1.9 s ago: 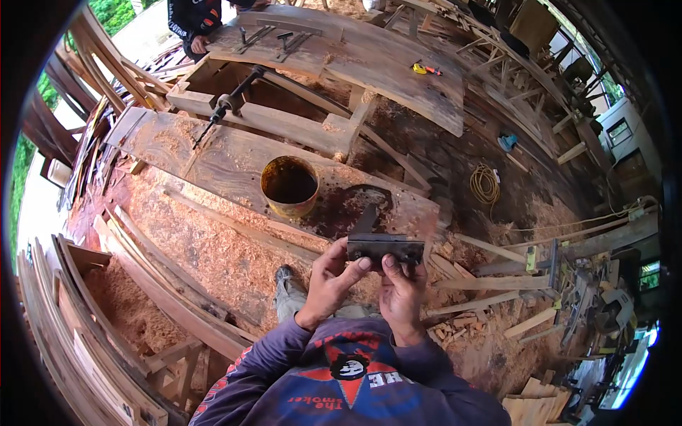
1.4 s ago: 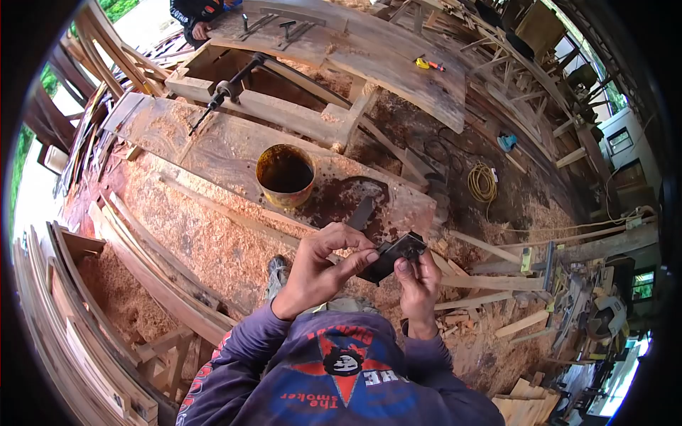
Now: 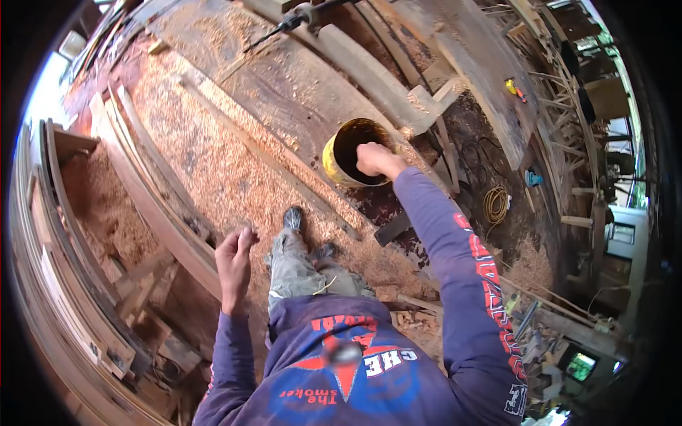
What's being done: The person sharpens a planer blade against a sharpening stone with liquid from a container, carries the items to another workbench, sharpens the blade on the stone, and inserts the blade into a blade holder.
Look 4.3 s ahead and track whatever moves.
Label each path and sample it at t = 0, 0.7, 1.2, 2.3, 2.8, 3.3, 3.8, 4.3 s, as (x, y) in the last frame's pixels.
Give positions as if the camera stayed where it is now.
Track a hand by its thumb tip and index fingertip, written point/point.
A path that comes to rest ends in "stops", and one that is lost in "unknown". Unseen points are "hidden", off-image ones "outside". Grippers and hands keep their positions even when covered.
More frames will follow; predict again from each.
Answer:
planer blade in black holder: hidden (419, 217) (424, 206) (417, 219) (427, 204) (418, 211) (413, 219) (428, 201)
left hand: (246, 230)/(255, 233) (389, 238)/(385, 219) (396, 226)/(392, 207) (394, 228)/(393, 208) (390, 230)/(392, 210) (391, 228)/(393, 209) (391, 228)/(393, 207) (386, 230)/(391, 209)
right hand: (363, 162)/(363, 159) (415, 217)/(425, 212) (418, 207)/(434, 203) (412, 218)/(428, 214) (418, 207)/(434, 204) (411, 215)/(428, 210) (406, 223)/(422, 219) (422, 203)/(436, 200)

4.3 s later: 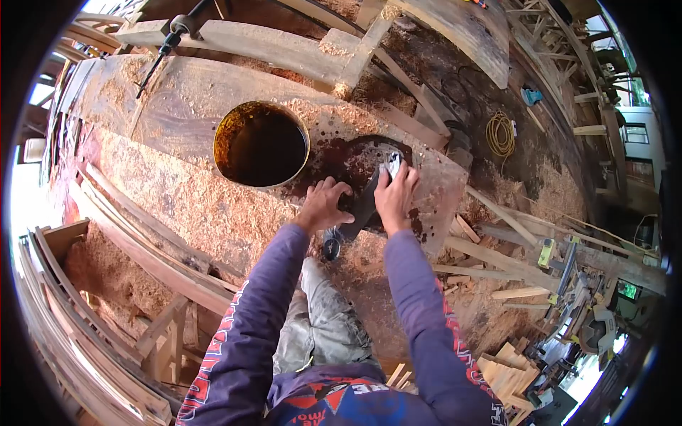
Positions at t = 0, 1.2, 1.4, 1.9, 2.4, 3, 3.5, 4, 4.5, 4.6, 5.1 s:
planer blade in black holder: (392, 166) (379, 194) (390, 177) (389, 175) (389, 174) (395, 155) (383, 190) (394, 156) (381, 194) (389, 178) (393, 166)
right hand: (384, 171)/(403, 161) (373, 194)/(395, 182) (378, 179)/(401, 169) (379, 181)/(400, 171) (383, 176)/(405, 167) (384, 168)/(406, 159) (375, 198)/(396, 188) (385, 160)/(408, 155) (370, 198)/(395, 190) (378, 179)/(403, 170) (383, 176)/(405, 166)

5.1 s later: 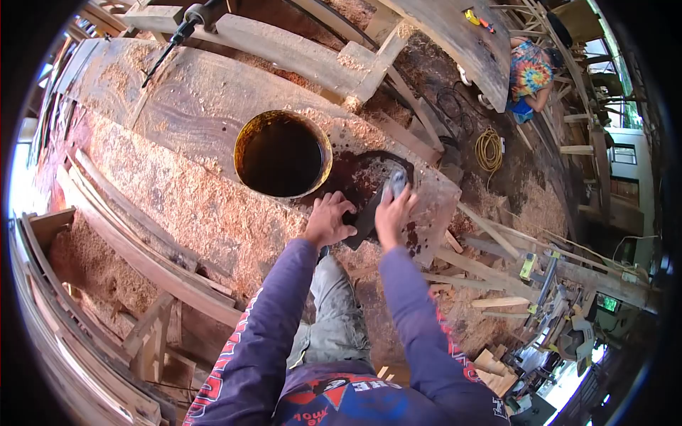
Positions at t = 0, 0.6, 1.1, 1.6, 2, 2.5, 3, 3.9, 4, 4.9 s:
planer blade in black holder: (396, 182) (403, 166) (483, 226) (508, 293) (515, 310) (553, 279) (564, 259) (525, 303) (519, 297) (543, 296)
left hand: (352, 234)/(352, 213) (353, 233)/(353, 214) (352, 234)/(352, 214) (354, 234)/(353, 218) (468, 364)/(486, 340) (556, 323)/(549, 300) (553, 301)/(548, 288) (485, 270)/(486, 258) (480, 260)/(485, 246) (477, 362)/(523, 341)
right hand: (387, 191)/(408, 183) (397, 168)/(414, 164) (498, 226)/(469, 192) (527, 297)/(497, 251) (535, 320)/(502, 272) (562, 269)/(535, 245) (570, 262)/(554, 229) (537, 306)/(544, 260) (533, 299)/(530, 257) (564, 311)/(524, 250)

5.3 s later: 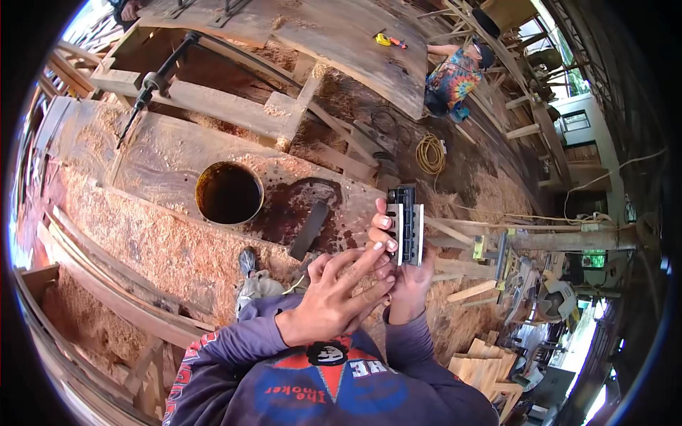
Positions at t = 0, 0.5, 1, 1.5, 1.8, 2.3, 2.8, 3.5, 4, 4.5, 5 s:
planer blade in black holder: (405, 226) (401, 220) (411, 233) (414, 240) (381, 243) (328, 227) (325, 221) (330, 227) (362, 242) (405, 277) (461, 283)
dark sharpening stone: (309, 230) (309, 230) (309, 230) (309, 230) (310, 229) (310, 234) (317, 230) (318, 230) (346, 244) (390, 268) (436, 279)
left hand: (368, 302)/(391, 280) (373, 284)/(387, 257) (380, 292)/(397, 268) (378, 300)/(392, 279) (320, 275)/(317, 256) (298, 249)/(297, 256) (307, 246)/(299, 250) (317, 251)/(303, 249) (343, 280)/(334, 266) (218, 222)/(195, 232) (230, 224)/(232, 220)
right hand: (432, 231)/(379, 201) (420, 221)/(376, 197) (428, 231)/(388, 207) (431, 236)/(400, 214) (390, 236)/(378, 233) (328, 220)/(325, 219) (317, 216)/(320, 219) (323, 224)/(319, 228) (369, 235)/(352, 230) (415, 267)/(398, 258) (467, 268)/(457, 264)

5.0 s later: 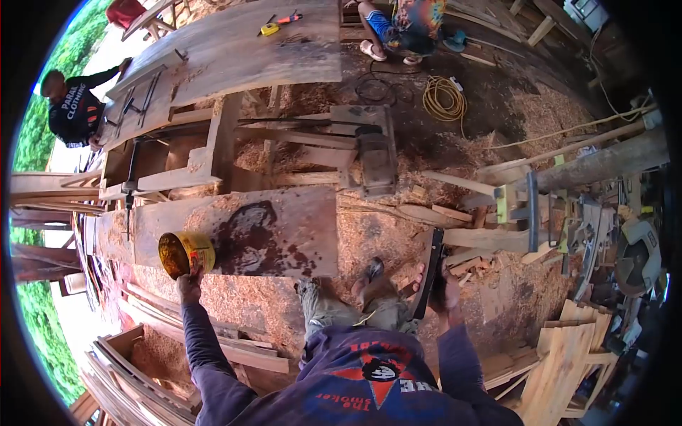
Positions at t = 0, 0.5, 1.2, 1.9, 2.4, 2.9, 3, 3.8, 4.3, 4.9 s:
planer blade in black holder: (440, 285) (481, 229) (493, 110) (439, 22) outside outside outside outside outside outside
dark sharpening stone: (428, 274) (469, 217) (479, 94) (432, 17) outside outside outside outside outside outside
yellow liquid container: (188, 255) (247, 245) (369, 133) (393, 46) (377, 3) outside outside outside outside outside
left hand: (191, 271)/(194, 267) (240, 278)/(243, 276) (348, 157)/(353, 149) (392, 55)/(379, 54) (377, 9)/(371, 8) outside outside outside outside outside
right hand: (448, 259)/(429, 258) (486, 204)/(466, 204) (494, 91)/(474, 92) (435, 17)/(428, 24) outside outside outside outside outside outside

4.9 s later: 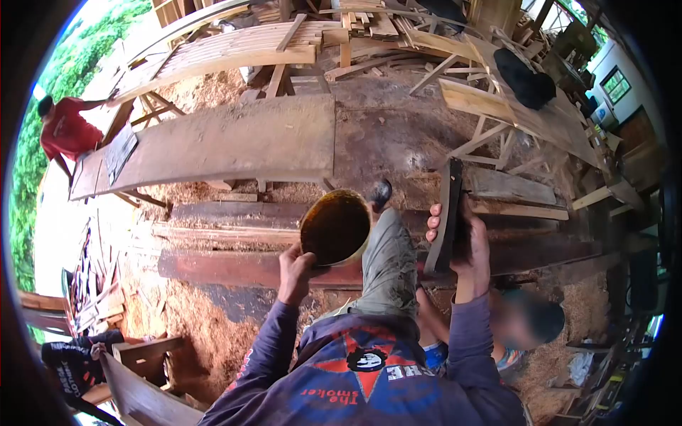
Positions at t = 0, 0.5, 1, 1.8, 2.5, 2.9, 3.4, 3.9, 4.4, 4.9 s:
planer blade in black holder: (464, 229) (458, 63) (450, 23) outside outside outside outside outside outside outside
dark sharpening stone: (444, 216) (448, 65) (443, 24) outside outside outside outside outside outside outside
yellow liquid container: (335, 228) (383, 114) (371, 31) (335, 4) outside outside outside stops
left hand: (312, 256)/(320, 241) (370, 110)/(371, 108) (362, 23)/(363, 24) outside outside outside outside outside outside outside
right hand: (469, 197)/(444, 198) (458, 56)/(445, 59) (451, 19)/(440, 21) outside outside outside outside outside outside outside

